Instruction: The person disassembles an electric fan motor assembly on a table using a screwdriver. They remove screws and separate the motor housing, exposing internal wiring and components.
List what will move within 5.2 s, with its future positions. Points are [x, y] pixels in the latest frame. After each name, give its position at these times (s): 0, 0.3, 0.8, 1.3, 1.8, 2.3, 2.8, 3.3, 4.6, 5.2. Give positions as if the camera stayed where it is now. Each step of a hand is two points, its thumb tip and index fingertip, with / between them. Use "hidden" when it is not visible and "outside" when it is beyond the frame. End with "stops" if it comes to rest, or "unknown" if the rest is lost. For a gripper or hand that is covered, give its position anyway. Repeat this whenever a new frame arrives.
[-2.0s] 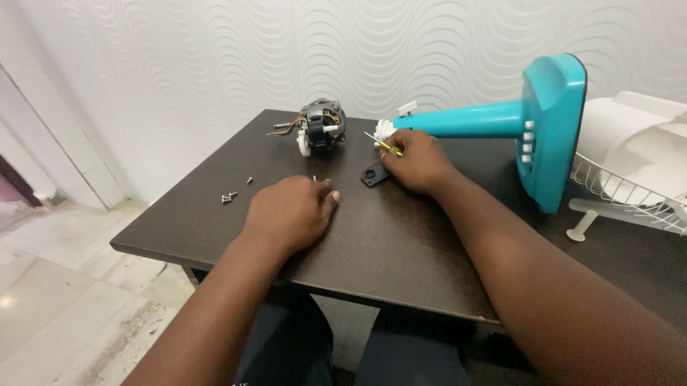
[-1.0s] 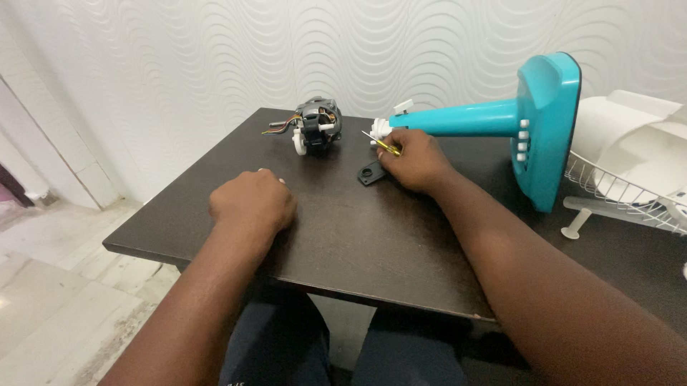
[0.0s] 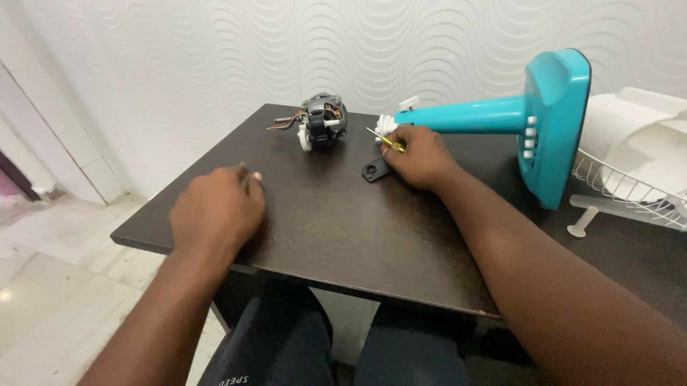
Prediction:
left hand: [252, 182]/[242, 179] [231, 174]/[243, 167] [234, 179]/[227, 176] [231, 175]/[225, 175] [230, 174]/[229, 176] [224, 171]/[213, 172] [220, 186]/[221, 182] [224, 182]/[232, 186] [228, 173]/[219, 177] [229, 178]/[223, 184]

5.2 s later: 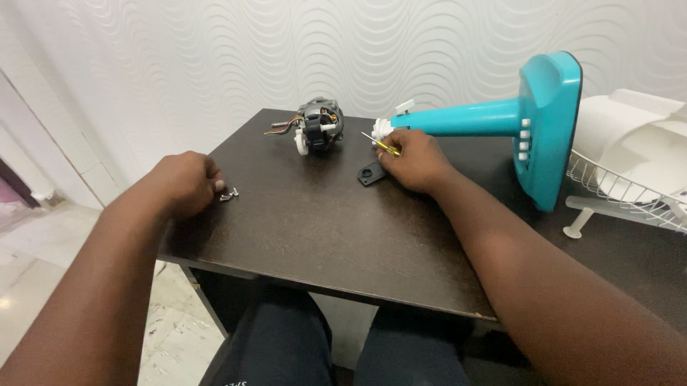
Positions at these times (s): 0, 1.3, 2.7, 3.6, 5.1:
left hand: [224, 185]/[218, 191] [220, 181]/[219, 189] [262, 188]/[259, 184] [257, 185]/[244, 176] [221, 185]/[223, 184]

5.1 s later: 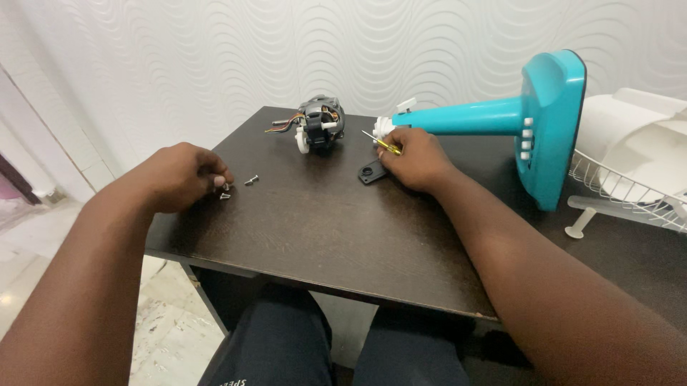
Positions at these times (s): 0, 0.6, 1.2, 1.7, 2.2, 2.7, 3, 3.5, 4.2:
yellow-handled screwdriver: [386, 146] [387, 146] [388, 144] [389, 144] [391, 156] [434, 191] [491, 209] [522, 219] [537, 223]
black plastic cover plate: [371, 173] [372, 172] [372, 171] [376, 172] [377, 169] [418, 193] [470, 207] [497, 214] hidden
left hand: [224, 179]/[226, 178] [249, 180]/[248, 173] [248, 176]/[244, 170] [367, 183]/[351, 172] [365, 176]/[364, 167] [403, 193]/[405, 182] [456, 206]/[455, 201] [487, 215]/[483, 201] [497, 225]/[489, 204]
right hand: [379, 153]/[386, 150] [381, 153]/[386, 149] [379, 153]/[386, 149] [382, 155]/[389, 151] [387, 169]/[392, 164] [431, 207]/[437, 197] [482, 221]/[498, 212] [506, 228]/[523, 227] [524, 227]/[545, 250]

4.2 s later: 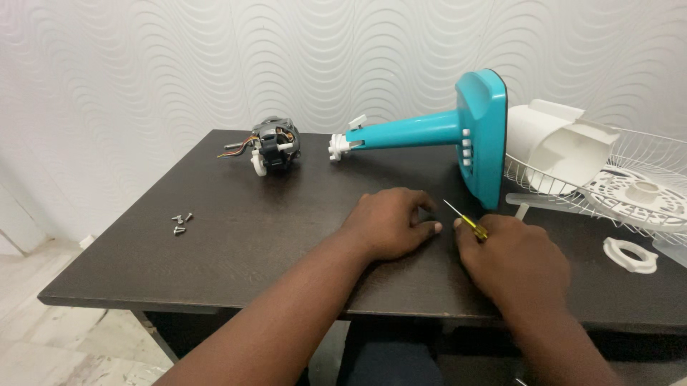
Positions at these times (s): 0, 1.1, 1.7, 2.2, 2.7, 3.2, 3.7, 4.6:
yellow-handled screwdriver: [470, 223] [421, 216] [330, 175] [316, 150] stops
left hand: [437, 230]/[429, 211] [371, 200]/[369, 195] [248, 148]/[240, 143] [274, 169]/[262, 158] [269, 158]/[270, 148] [278, 160]/[252, 128] [284, 169]/[256, 126] [277, 168]/[243, 131]
right hand: [460, 229]/[479, 246] [416, 227]/[435, 228] [334, 187]/[344, 176] [305, 158]/[319, 165] [293, 172]/[310, 147] [306, 166]/[316, 142] [309, 164]/[311, 140] [319, 156]/[325, 157]

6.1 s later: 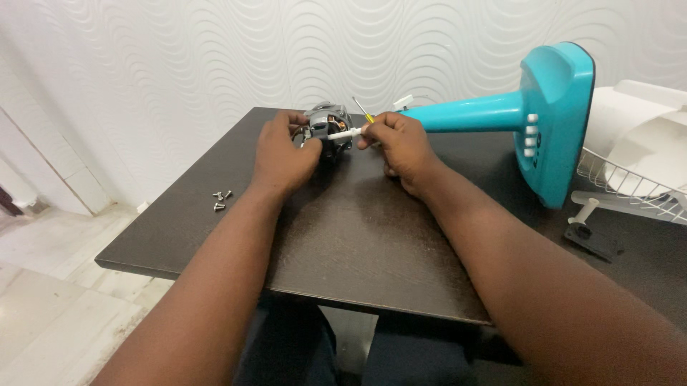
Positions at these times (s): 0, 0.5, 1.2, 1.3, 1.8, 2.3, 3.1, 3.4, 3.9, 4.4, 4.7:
yellow-handled screwdriver: [367, 116] [367, 122] [368, 158] [371, 164] [401, 186] [458, 215] [589, 224] [608, 214] [610, 217] [609, 216] [600, 223]
white plastic gear shaft: [346, 134] [350, 146] [348, 168] [351, 170] [384, 188] [442, 214] [559, 228] [576, 221] [589, 221] [605, 219] [599, 221]
left hand: [312, 142]/[300, 122] [302, 143]/[298, 124] [296, 135]/[289, 114] [302, 134]/[294, 111] [372, 179]/[372, 169] [425, 209]/[421, 201] [526, 229]/[519, 222] [545, 227]/[520, 220] [564, 226]/[534, 221] [582, 225]/[563, 219] [571, 229]/[563, 218]
right hand: [366, 128]/[365, 133] [369, 135]/[370, 142] [368, 176]/[378, 170] [366, 178]/[376, 170] [397, 200]/[414, 195] [451, 227]/[470, 223] [574, 242]/[591, 231] [590, 227]/[608, 218] [595, 231]/[618, 217] [592, 230]/[613, 223] [587, 236]/[603, 225]

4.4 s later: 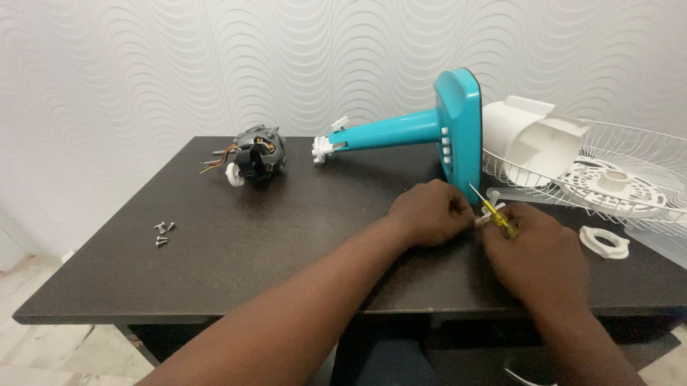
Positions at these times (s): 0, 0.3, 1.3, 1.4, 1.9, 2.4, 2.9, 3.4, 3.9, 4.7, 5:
yellow-handled screwdriver: [495, 212] [489, 218] [341, 210] [323, 203] [270, 189] [273, 175] [273, 143] [300, 132] stops
white plastic gear shaft: [488, 214] [484, 217] [471, 224] stops
left hand: [477, 222]/[464, 218] [469, 226]/[464, 217] [290, 189]/[280, 188] [289, 188]/[279, 186] [245, 149]/[236, 148] [212, 148]/[215, 156] [228, 149]/[226, 164] [240, 157]/[225, 142] [253, 168]/[221, 141] [251, 151]/[234, 133] [249, 145]/[232, 138]
right hand: [483, 225]/[500, 218] [479, 230]/[493, 220] [353, 222]/[354, 211] [328, 212]/[331, 201] [277, 199]/[291, 193] [267, 187]/[285, 187] [267, 150]/[282, 171] [286, 154]/[304, 155] [287, 174]/[304, 158] [284, 169]/[290, 154] [282, 162]/[295, 152]

